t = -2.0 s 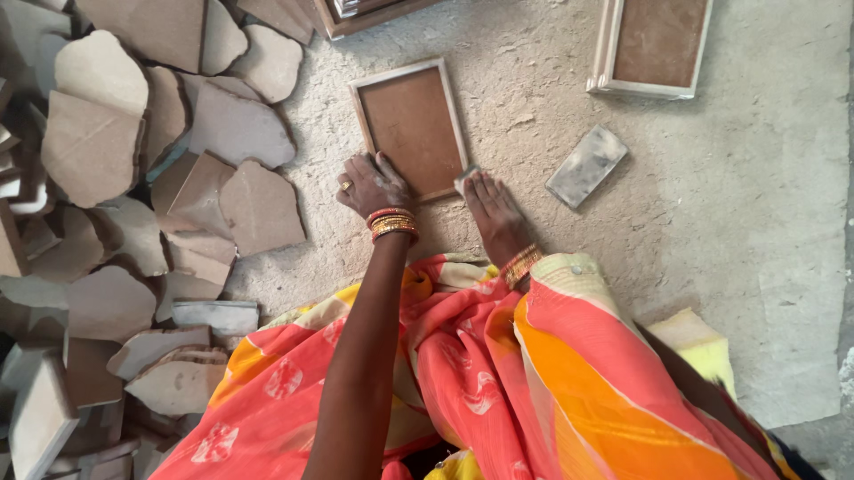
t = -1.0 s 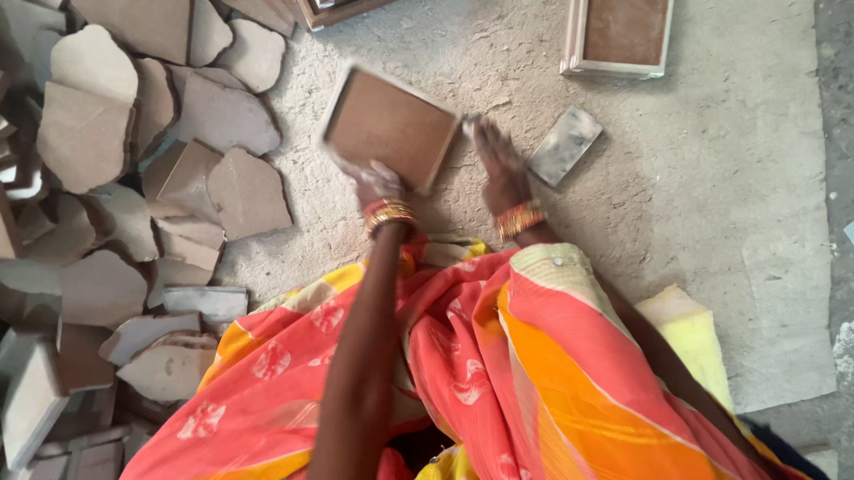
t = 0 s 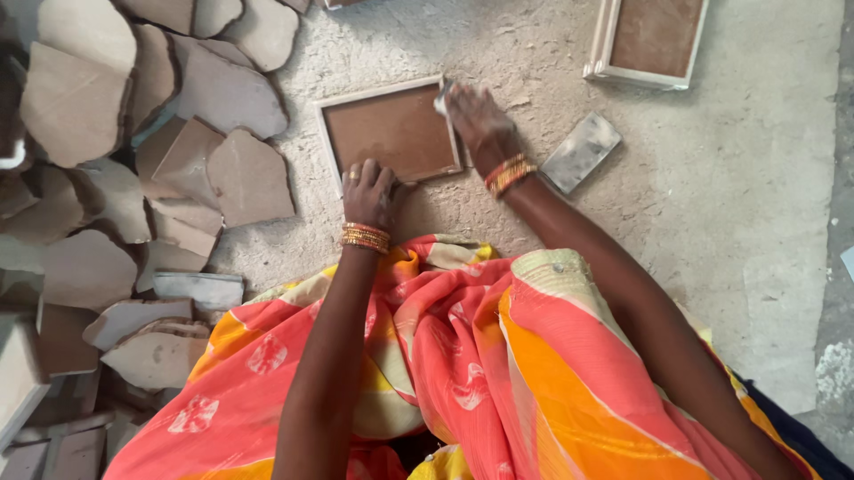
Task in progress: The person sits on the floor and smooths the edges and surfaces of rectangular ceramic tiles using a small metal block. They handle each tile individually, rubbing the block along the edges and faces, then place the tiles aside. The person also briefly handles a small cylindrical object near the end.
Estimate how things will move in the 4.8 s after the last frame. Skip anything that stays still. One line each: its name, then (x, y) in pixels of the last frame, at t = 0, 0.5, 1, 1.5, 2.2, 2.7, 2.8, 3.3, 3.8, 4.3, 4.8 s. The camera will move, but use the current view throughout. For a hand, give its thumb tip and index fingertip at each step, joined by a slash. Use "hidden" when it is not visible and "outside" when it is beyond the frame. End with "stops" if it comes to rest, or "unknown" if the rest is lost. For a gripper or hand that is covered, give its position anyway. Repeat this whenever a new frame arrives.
brown rectangular tile with pale rim: (390, 135) (395, 133) (394, 136) (388, 139) (385, 141) (386, 139) (384, 141) (388, 138) (384, 136) (394, 129) (423, 133)
small whitish sanding block: (446, 101) (462, 160) (455, 139) (446, 138) (433, 84) (449, 151) (436, 100) (459, 180) (436, 101) (472, 121) (454, 181)
left hand: (416, 183)/(391, 179) (430, 187)/(386, 108) (431, 187)/(384, 107) (424, 187)/(383, 113) (373, 164)/(378, 116) (408, 185)/(375, 119) (374, 163)/(378, 113) (373, 159)/(378, 110) (370, 157)/(374, 106) (347, 115)/(330, 108) (378, 142)/(368, 155)
right hand: (465, 101)/(442, 82) (479, 180)/(458, 157) (468, 158)/(451, 137) (467, 169)/(452, 126) (454, 113)/(433, 62) (471, 176)/(450, 136) (459, 136)/(439, 85) (486, 211)/(463, 174) (456, 121)/(434, 89) (496, 148)/(475, 110) (470, 189)/(449, 172)

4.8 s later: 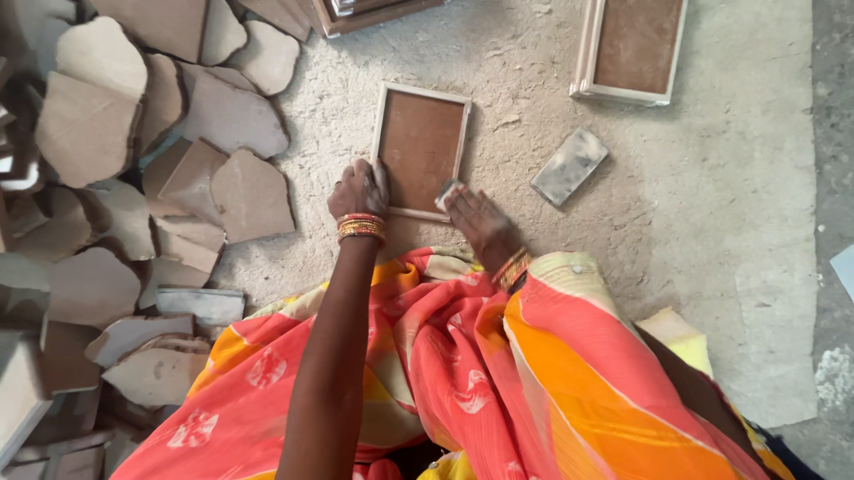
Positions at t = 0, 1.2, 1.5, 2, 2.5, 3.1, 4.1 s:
brown rectangular tile with pale rim: (419, 152) (423, 147) (420, 149) (424, 148) (427, 147) (426, 152) (374, 160)
small whitish sanding block: (450, 197) (458, 159) (458, 187) (473, 211) (478, 169) (479, 139) (488, 223)
left hand: (376, 161)/(366, 174) (379, 160)/(370, 176) (377, 162)/(368, 178) (381, 162)/(371, 178) (384, 163)/(374, 177) (383, 167)/(373, 182) (349, 101)/(347, 86)
right hand: (466, 204)/(445, 188) (458, 169)/(454, 134) (460, 213)/(467, 171) (467, 206)/(478, 196) (464, 165)/(487, 162) (457, 135)/(489, 133) (479, 224)/(467, 215)

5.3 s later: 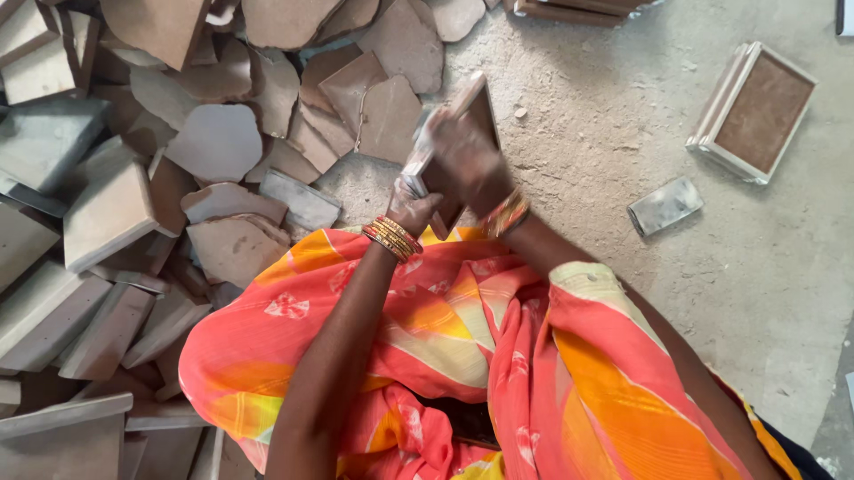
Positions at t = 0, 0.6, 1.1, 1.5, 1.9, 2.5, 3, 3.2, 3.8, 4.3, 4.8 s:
brown rectangular tile with pale rim: (454, 153) (450, 154) (446, 157) (456, 142) (440, 157) (476, 146) (496, 157) (487, 163) (487, 158) (495, 148) (480, 155)
small whitish sanding block: (430, 137) (445, 126) (467, 98) (413, 173) (457, 110) (441, 169) (446, 189) (534, 115) (526, 111) (556, 95) (539, 105)
left hand: (445, 194)/(446, 177) (436, 201)/(444, 187) (432, 203)/(434, 193) (434, 201)/(438, 177) (439, 201)/(437, 181) (458, 202)/(455, 196) (460, 197)/(468, 181) (452, 205)/(468, 182) (461, 188)/(473, 167) (450, 185)/(462, 175) (447, 193)/(450, 177)
right hand: (451, 143)/(432, 121) (475, 146)/(452, 116) (491, 129)/(467, 97) (437, 198)/(427, 171) (481, 157)/(455, 114) (485, 200)/(456, 172) (493, 214)/(466, 187) (559, 138)/(541, 100) (545, 147)/(526, 106) (570, 112)/(555, 83) (568, 134)/(547, 93)

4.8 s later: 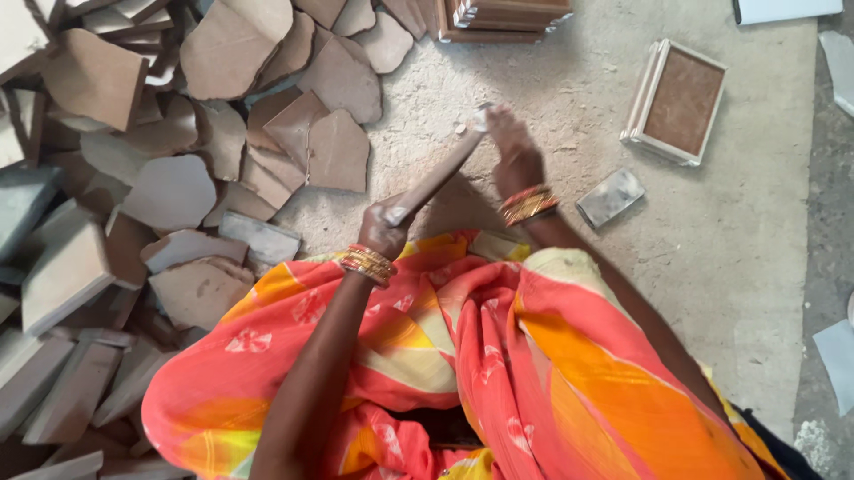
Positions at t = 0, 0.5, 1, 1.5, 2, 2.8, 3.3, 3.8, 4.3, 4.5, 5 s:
brown rectangular tile with pale rim: (438, 173) (409, 189) (406, 180) (410, 175) (418, 180) (409, 149) (413, 158) (418, 160) (427, 155) (426, 157) (384, 161)
small whitish sanding block: (483, 120) (435, 118) (398, 156) (439, 102) (462, 110) (374, 175) (397, 150) (415, 125) (447, 94) (461, 108) (375, 120)
left hand: (412, 213)/(413, 197) (400, 224)/(398, 211) (398, 225)/(398, 215) (399, 222)/(398, 211) (403, 219)/(400, 210) (391, 180)/(396, 171) (409, 192)/(414, 178) (412, 196)/(420, 188) (412, 204)/(423, 188) (414, 195)/(421, 179) (399, 204)/(390, 188)
right hand: (515, 143)/(489, 108) (458, 153)/(432, 117) (423, 183)/(402, 156) (462, 126)/(434, 93) (481, 130)/(466, 109) (405, 186)/(383, 164) (426, 171)/(403, 143) (441, 134)/(423, 108) (472, 105)/(452, 81) (499, 145)/(468, 103) (410, 150)/(370, 132)

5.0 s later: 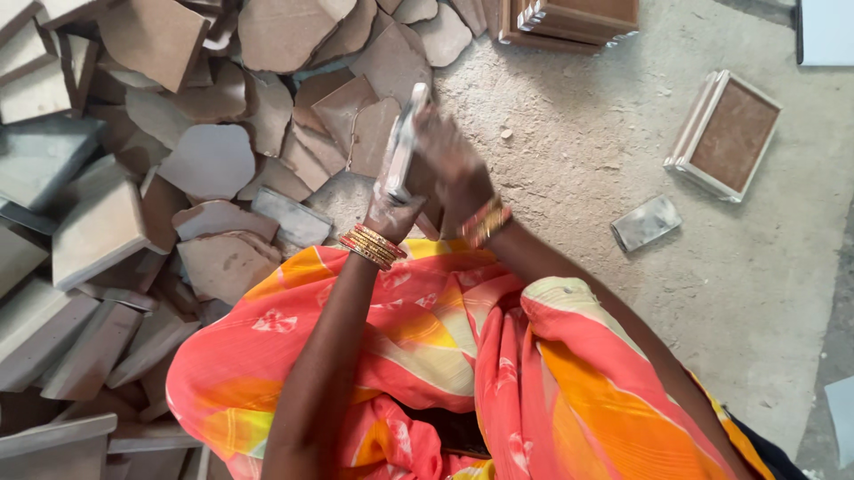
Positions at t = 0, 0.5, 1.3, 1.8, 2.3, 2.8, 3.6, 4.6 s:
brown rectangular tile with pale rim: (416, 153) (423, 161) (437, 168) (437, 178) (438, 181) (452, 178) stops
small whitish sanding block: (418, 112) (431, 108) (473, 106) (474, 131) (468, 140) (504, 118) hidden (411, 213)
left hand: (425, 199)/(418, 182) (432, 202)/(412, 155) (414, 204)/(419, 188) (429, 207)/(429, 201) (429, 207)/(431, 202) (427, 215)/(433, 205) (431, 231)/(419, 175) (431, 221)/(444, 193)
right hand: (447, 147)/(411, 123) (467, 143)/(436, 107) (504, 129)/(475, 98) (503, 144)/(477, 114) (490, 162)/(463, 133) (536, 136)/(514, 100) (519, 166)/(500, 127) (451, 226)/(429, 202)

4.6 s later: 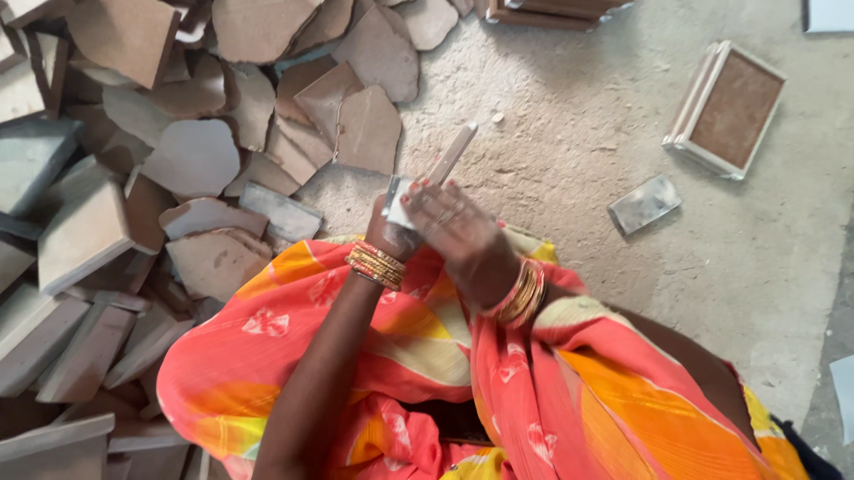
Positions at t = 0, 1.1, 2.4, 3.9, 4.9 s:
brown rectangular tile with pale rim: (444, 167) (439, 145) (457, 135) (465, 116) (475, 115)
small whitish sanding block: (402, 203) (487, 136) (498, 211) hidden (532, 210)
mottled grey metal block: (645, 204) (645, 204) (645, 204) (505, 144) (489, 203)
left hand: (425, 210)/(437, 180) (436, 149)/(410, 133) (465, 141)/(435, 127) (470, 111)/(441, 95) (473, 132)/(454, 116)
right hand: (444, 215)/(419, 191) (484, 138)/(502, 137) (484, 207)/(484, 204) (489, 106)/(475, 134) (471, 173)/(481, 162)

